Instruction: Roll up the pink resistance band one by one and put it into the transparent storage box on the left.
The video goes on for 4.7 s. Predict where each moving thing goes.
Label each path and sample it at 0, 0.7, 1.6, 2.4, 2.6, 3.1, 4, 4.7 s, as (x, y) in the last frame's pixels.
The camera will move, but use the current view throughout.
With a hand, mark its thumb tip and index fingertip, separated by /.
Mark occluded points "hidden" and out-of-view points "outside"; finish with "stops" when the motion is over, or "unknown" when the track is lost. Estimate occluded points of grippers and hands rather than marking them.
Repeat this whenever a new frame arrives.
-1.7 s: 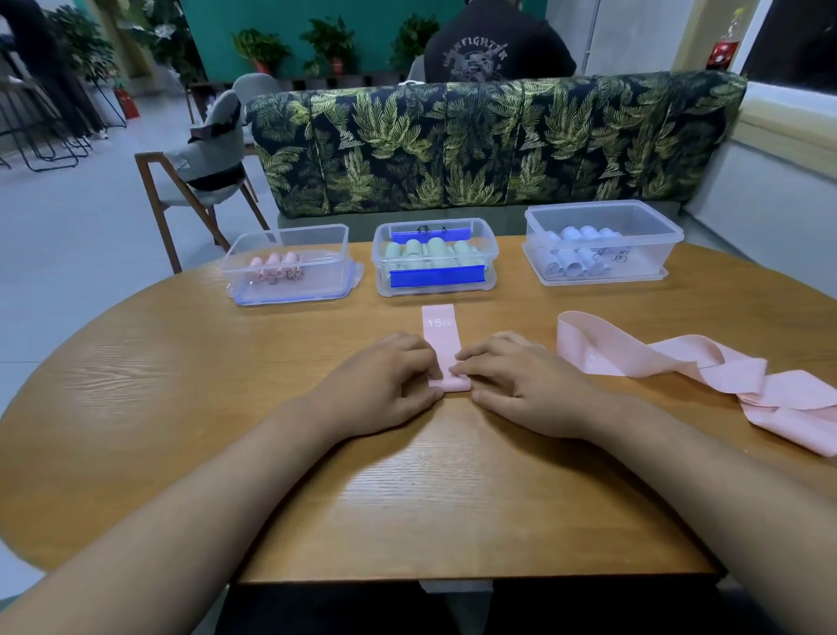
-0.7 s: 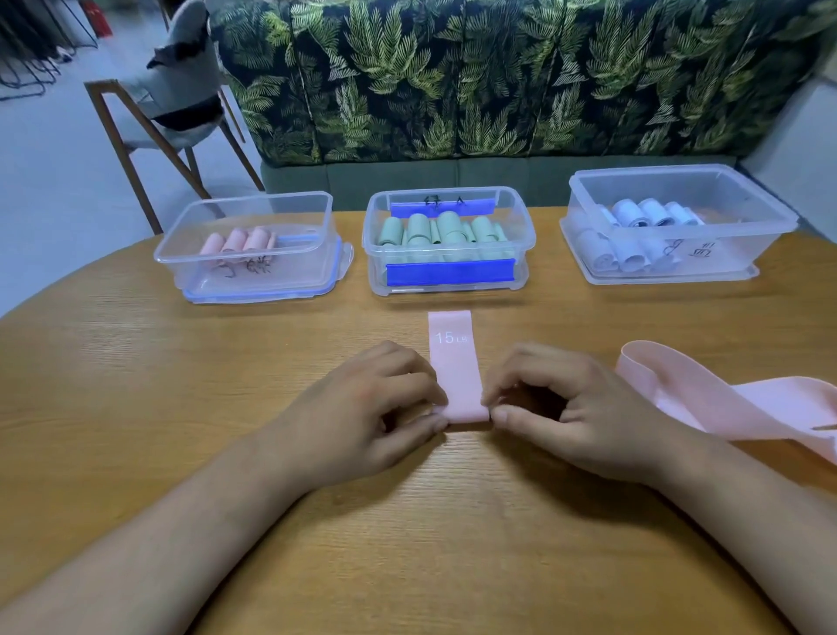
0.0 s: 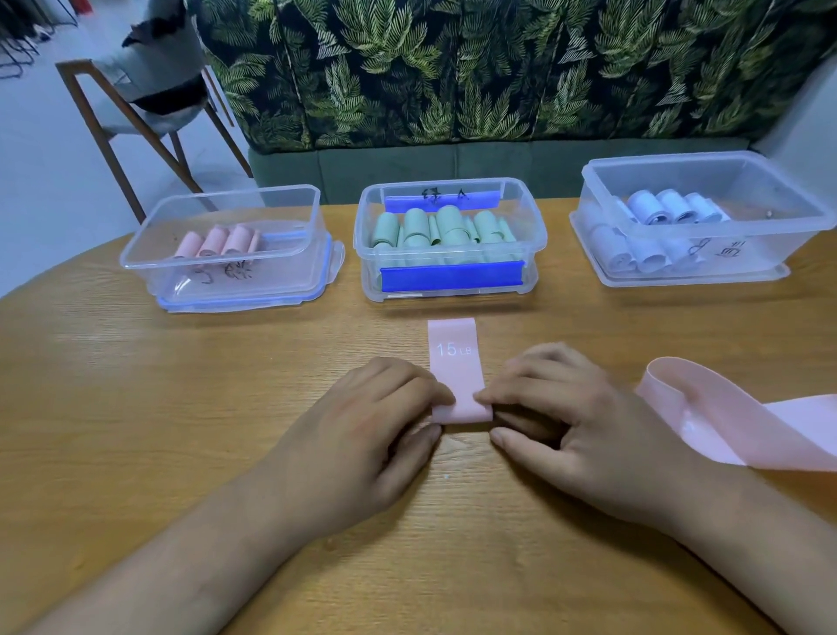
pink resistance band: (458, 376) (455, 363) (452, 349) (468, 330) (469, 360) (424, 330) (432, 347) (434, 347)
left hand: (434, 425)/(444, 405) (427, 426)/(448, 390) (431, 418)/(450, 364) (454, 338)/(448, 321) (453, 359)/(457, 336) (429, 333)/(422, 322) (442, 373)/(447, 308) (444, 376)/(440, 319)
right hand: (500, 435)/(482, 403) (503, 426)/(475, 386) (503, 417)/(473, 376) (518, 399)/(495, 357) (502, 385)/(490, 347) (452, 354)/(440, 318) (459, 344)/(439, 329) (455, 351)/(453, 332)

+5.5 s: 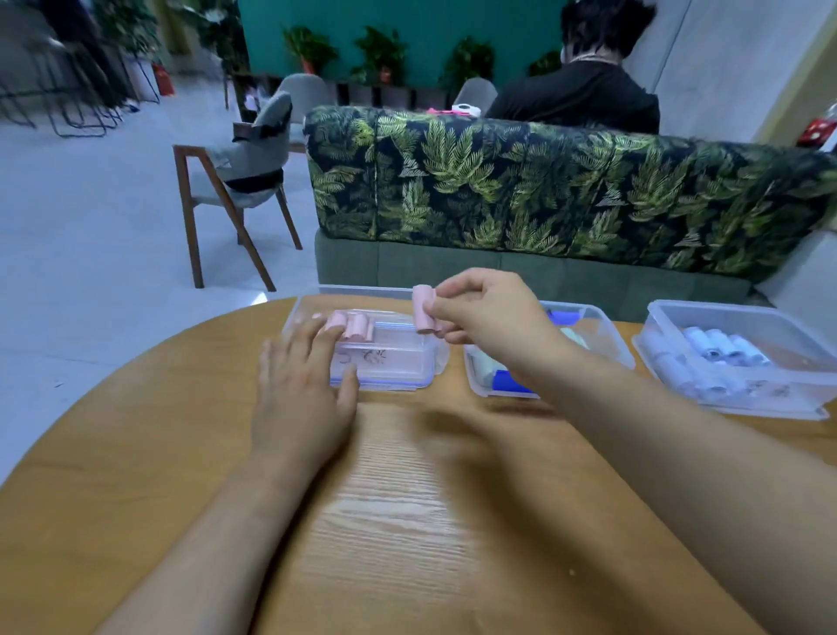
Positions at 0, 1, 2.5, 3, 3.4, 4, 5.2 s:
pink resistance band: (424, 309) (373, 327) (388, 335) stops
pink resistance band: hidden hidden (830, 553) (638, 517) (611, 530) (671, 533) (615, 518)
left hand: (348, 370)/(339, 328) (343, 381)/(335, 337) (829, 588)/(744, 483) (591, 514)/(603, 500) (511, 524)/(542, 493) (602, 543)/(602, 543) (466, 477)/(471, 466)
right hand: (432, 309)/(439, 300) (388, 316)/(384, 314) outside (767, 544)/(747, 498) (751, 568)/(736, 549) (805, 541)/(781, 519) outside

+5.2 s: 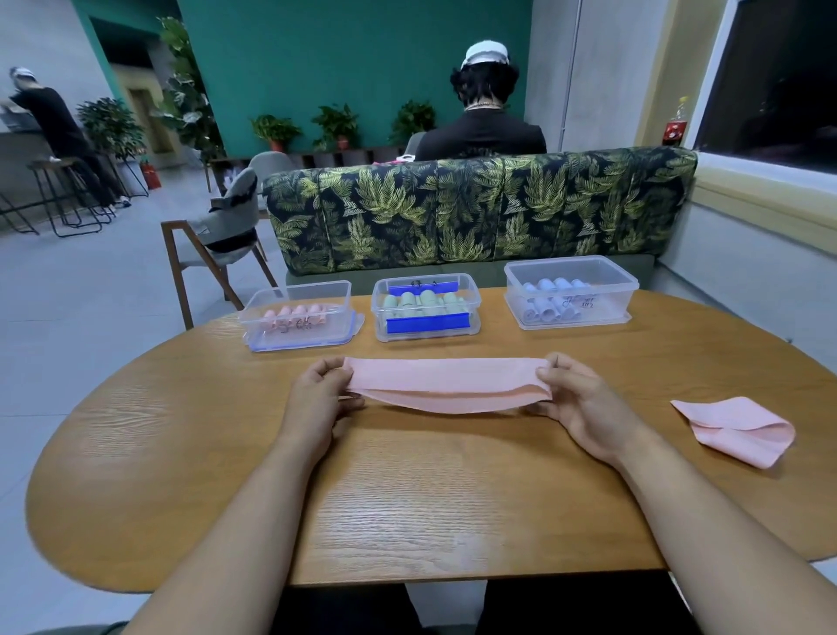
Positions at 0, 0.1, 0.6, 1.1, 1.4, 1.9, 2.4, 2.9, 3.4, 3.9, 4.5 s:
pink resistance band: (449, 382) (447, 378) (439, 376) (449, 400) (445, 419) (439, 423) stops
left hand: (349, 368)/(355, 366) (349, 368)/(354, 364) (335, 370)/(336, 362) (372, 415)/(385, 415) (392, 406)/(404, 385) (397, 404)/(409, 382) (405, 430)/(420, 400) (400, 417)/(412, 388) (419, 405)/(430, 380) (440, 426)/(448, 400) (440, 501)/(438, 498)
right hand: (536, 373)/(546, 378) (528, 385)/(535, 375) (543, 390)/(533, 360) (535, 396)/(513, 387) (500, 440)/(485, 438) (486, 470)/(470, 467) (480, 484)/(462, 471) (465, 503)/(460, 498) (465, 505)/(462, 494) (465, 510)/(460, 493) (467, 494)/(464, 487)

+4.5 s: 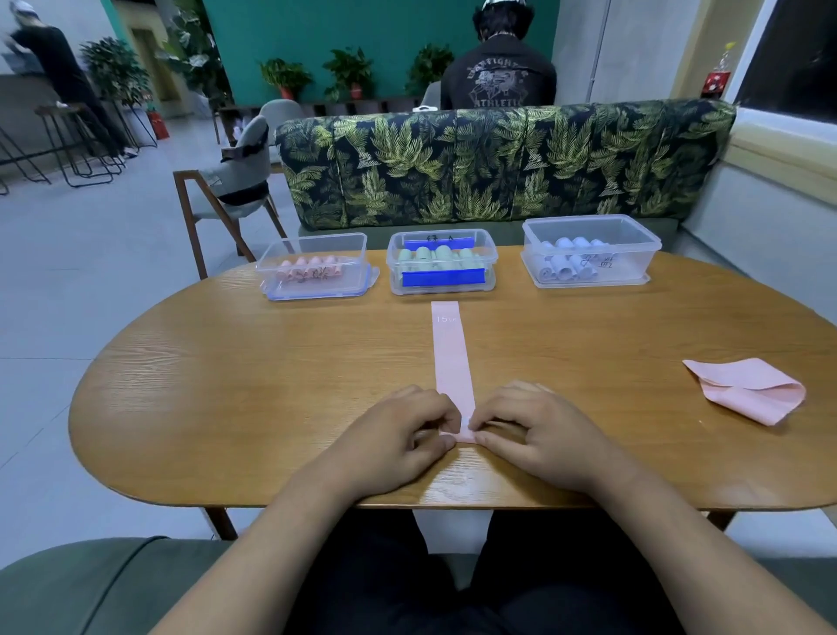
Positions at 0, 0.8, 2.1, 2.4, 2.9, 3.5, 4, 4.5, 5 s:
pink resistance band: (452, 371) (454, 372) (453, 366) (452, 365) (451, 362) (451, 356) (450, 354) (449, 350) (449, 346)
left hand: (452, 438)/(450, 434) (453, 441)/(459, 436) (451, 427)/(462, 413) (445, 426)/(455, 423) (444, 423)/(453, 408) (442, 423)/(457, 406) (442, 418)/(455, 392) (437, 411)/(446, 381) (433, 394)/(445, 376)
right hand: (478, 433)/(474, 427) (479, 444)/(477, 443) (489, 432)/(465, 426) (489, 428)/(467, 421) (503, 424)/(467, 413) (498, 413)/(467, 395) (510, 418)/(467, 397) (497, 391)/(462, 382) (498, 392)/(468, 381)

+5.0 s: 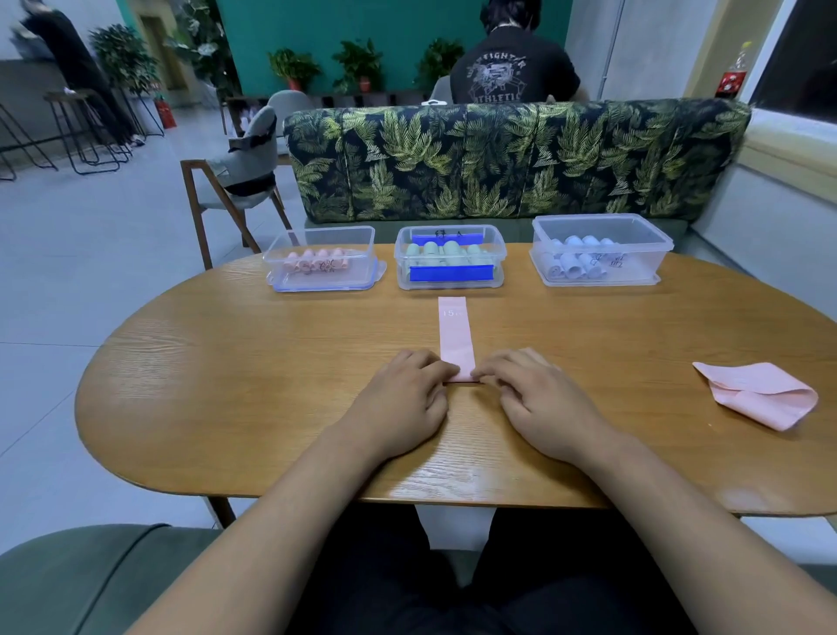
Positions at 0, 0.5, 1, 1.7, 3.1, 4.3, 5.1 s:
pink resistance band: (456, 342) (456, 338) (456, 340) (458, 338) (456, 328) (457, 315) (458, 307)
left hand: (439, 390)/(452, 372) (440, 390)/(449, 368) (430, 365)/(445, 350) (439, 378)/(455, 366) (426, 325)/(443, 311) (453, 314)/(452, 302) (450, 322)/(451, 316)
right hand: (505, 389)/(475, 378) (503, 376)/(470, 368) (474, 375)/(473, 369) (484, 362)/(467, 353) (492, 356)/(470, 354) (476, 333)/(472, 327) (491, 315)/(472, 313)

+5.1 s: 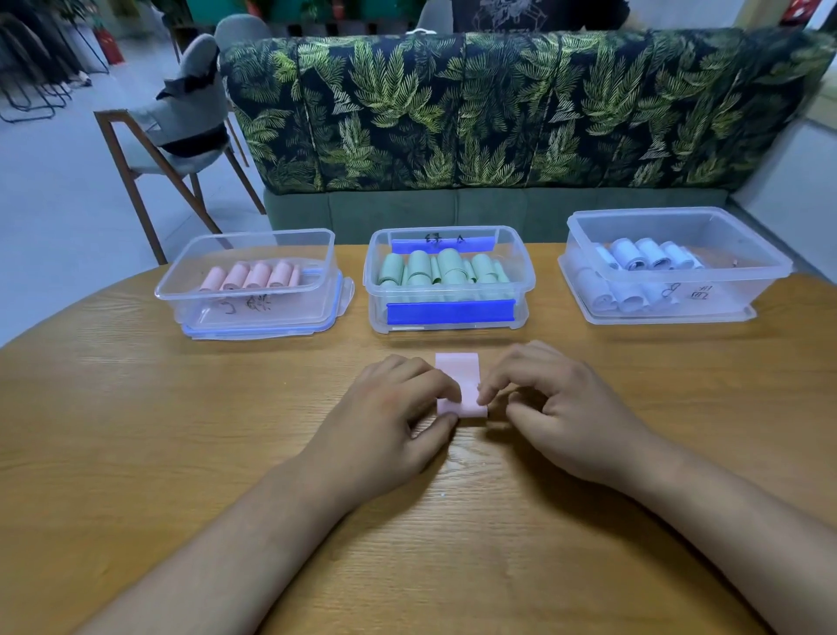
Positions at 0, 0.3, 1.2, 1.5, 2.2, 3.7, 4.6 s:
pink resistance band: (464, 389) (460, 382) (458, 367) (462, 360) (473, 363) (386, 340) (276, 269)
left hand: (451, 413)/(453, 403) (447, 402)/(456, 383) (438, 402)/(447, 358) (443, 396)/(454, 356) (466, 370)/(463, 336) (388, 364)/(377, 307) (261, 335)/(237, 287)
right hand: (519, 403)/(488, 404) (505, 397)/(475, 399) (503, 395)/(473, 378) (505, 393)/(467, 351) (484, 377)/(490, 359) (387, 339)/(390, 324) (295, 252)/(281, 248)

